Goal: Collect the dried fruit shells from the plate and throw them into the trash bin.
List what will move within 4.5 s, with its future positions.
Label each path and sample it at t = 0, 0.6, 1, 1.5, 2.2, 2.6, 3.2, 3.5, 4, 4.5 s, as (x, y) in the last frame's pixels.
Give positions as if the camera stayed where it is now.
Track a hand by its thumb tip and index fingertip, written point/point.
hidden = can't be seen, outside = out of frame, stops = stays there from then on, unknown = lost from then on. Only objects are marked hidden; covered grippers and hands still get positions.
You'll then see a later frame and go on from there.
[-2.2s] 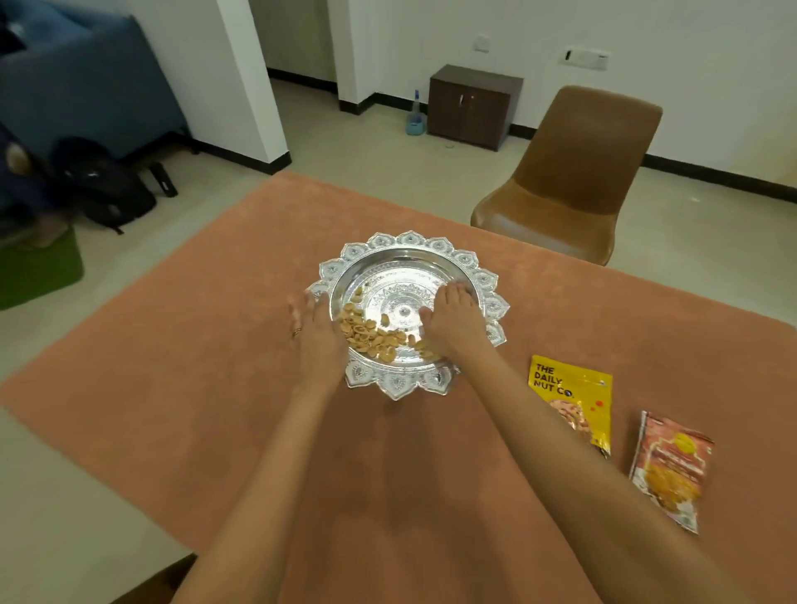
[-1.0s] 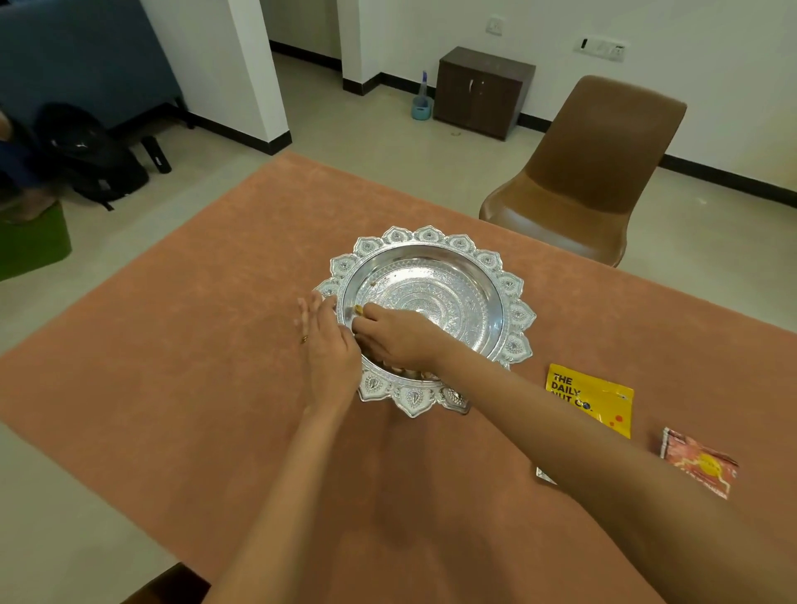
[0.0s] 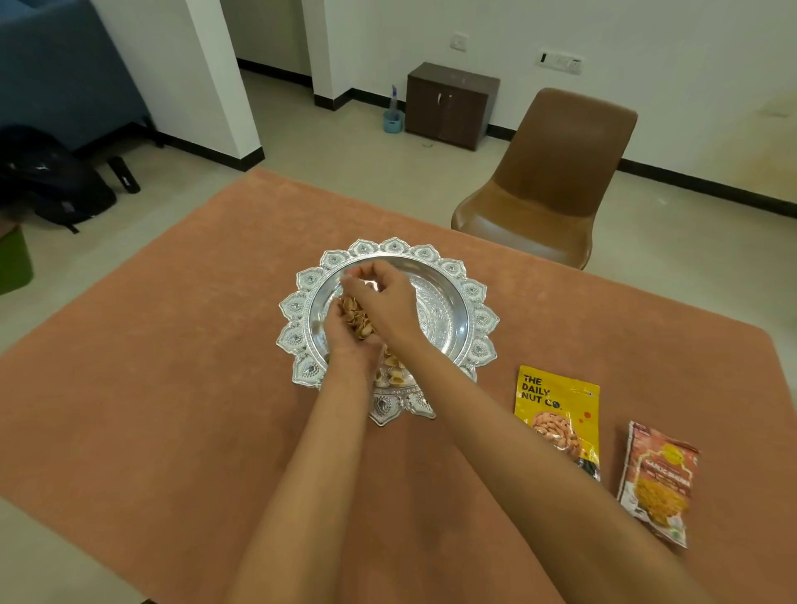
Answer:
large handful of tan nut shells: (356, 318) (321, 314) (324, 313) (372, 316) (605, 419) outside outside outside outside outside
left hand: (350, 293)/(360, 288) (308, 289)/(319, 280) (309, 291)/(322, 281) (354, 293)/(374, 283) (591, 385)/(633, 390) outside outside outside outside outside
right hand: (352, 274)/(352, 277) (340, 363)/(339, 336) (353, 328)/(357, 322) (386, 294)/(380, 296) (635, 393)/(624, 395) outside outside outside outside outside

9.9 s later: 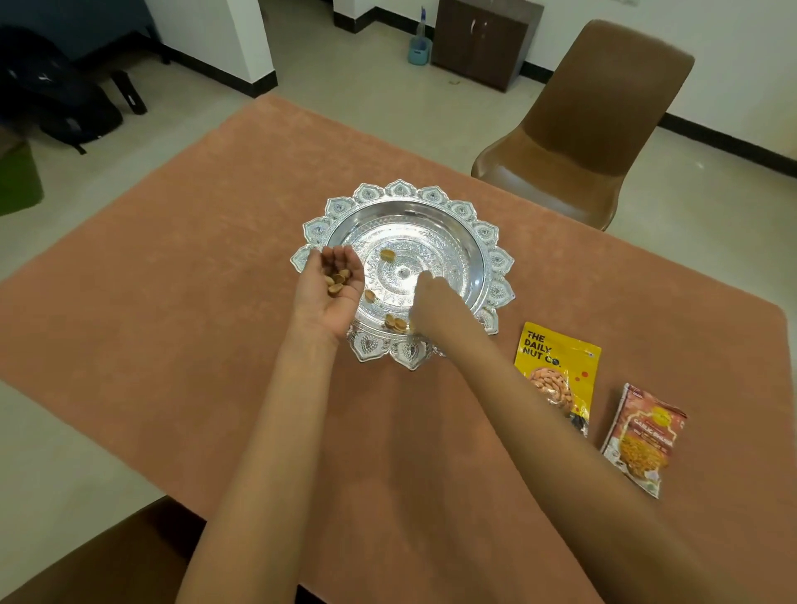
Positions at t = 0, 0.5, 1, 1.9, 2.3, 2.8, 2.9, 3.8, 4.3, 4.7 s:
small handful of tan nut shells: (336, 281) (314, 290) (321, 290) (338, 284) (345, 282) (317, 292) (316, 292) (326, 287) (348, 288) (446, 325)
left hand: (319, 246)/(333, 250) (301, 255)/(314, 258) (307, 257)/(323, 259) (359, 245)/(378, 243) (329, 249)/(339, 250) (306, 261)/(313, 261) (307, 261)/(315, 261) (310, 258)/(322, 258) (339, 259)/(360, 254) (454, 306)/(485, 308)
right hand: (426, 306)/(423, 295) (386, 250)/(380, 257) (346, 311)/(357, 317) (352, 243)/(352, 266) (436, 268)/(430, 271) (383, 300)/(373, 279) (386, 314)/(356, 289) (403, 317)/(400, 322) (417, 276)/(417, 273) (501, 328)/(494, 321)

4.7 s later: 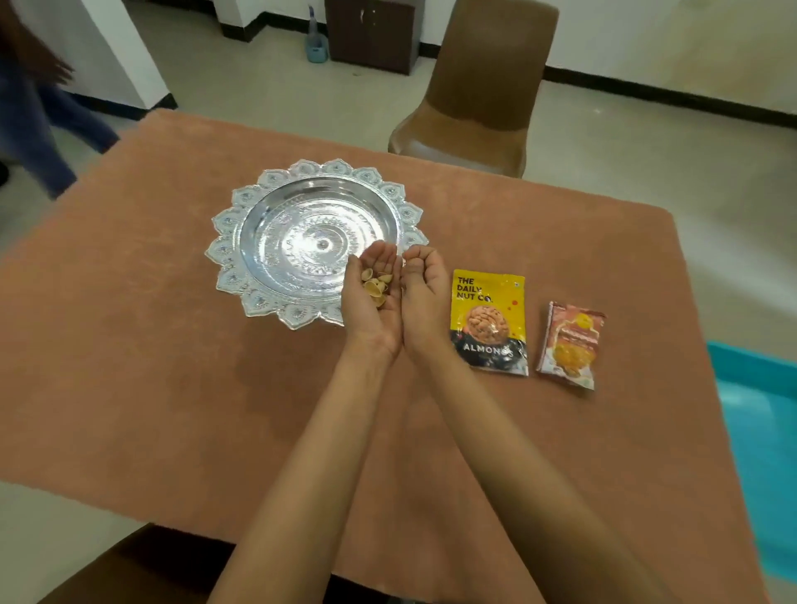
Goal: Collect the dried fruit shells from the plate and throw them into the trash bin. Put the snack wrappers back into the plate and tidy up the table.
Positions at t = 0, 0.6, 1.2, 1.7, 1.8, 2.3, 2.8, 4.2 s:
small handful of tan nut shells: (376, 285) (615, 453) outside outside outside outside outside hidden
left hand: (368, 258)/(393, 250) (734, 488)/(780, 517) outside outside outside outside outside (484, 349)/(469, 322)
right hand: (415, 268)/(406, 262) (758, 525)/(748, 514) outside outside outside outside outside (550, 358)/(585, 342)

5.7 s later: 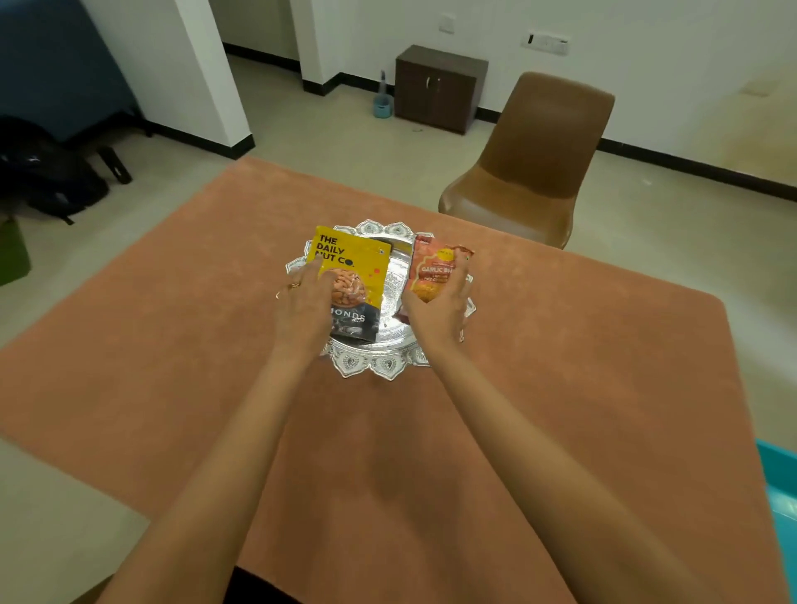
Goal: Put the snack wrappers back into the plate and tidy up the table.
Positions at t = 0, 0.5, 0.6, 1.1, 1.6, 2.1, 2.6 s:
red-orange snack packet: (435, 274) (406, 294) (406, 296) stops
left hand: (319, 299)/(331, 276) (368, 299)/(364, 276) (366, 300)/(362, 277) (367, 294)/(362, 275) (454, 455)/(459, 429) (366, 453)/(346, 418) (476, 544)/(468, 492)
right hand: (409, 289)/(458, 251) (377, 284)/(384, 253) (374, 288)/(383, 261) (377, 280)/(392, 252) (459, 445)/(471, 408) outside/(721, 599) outside

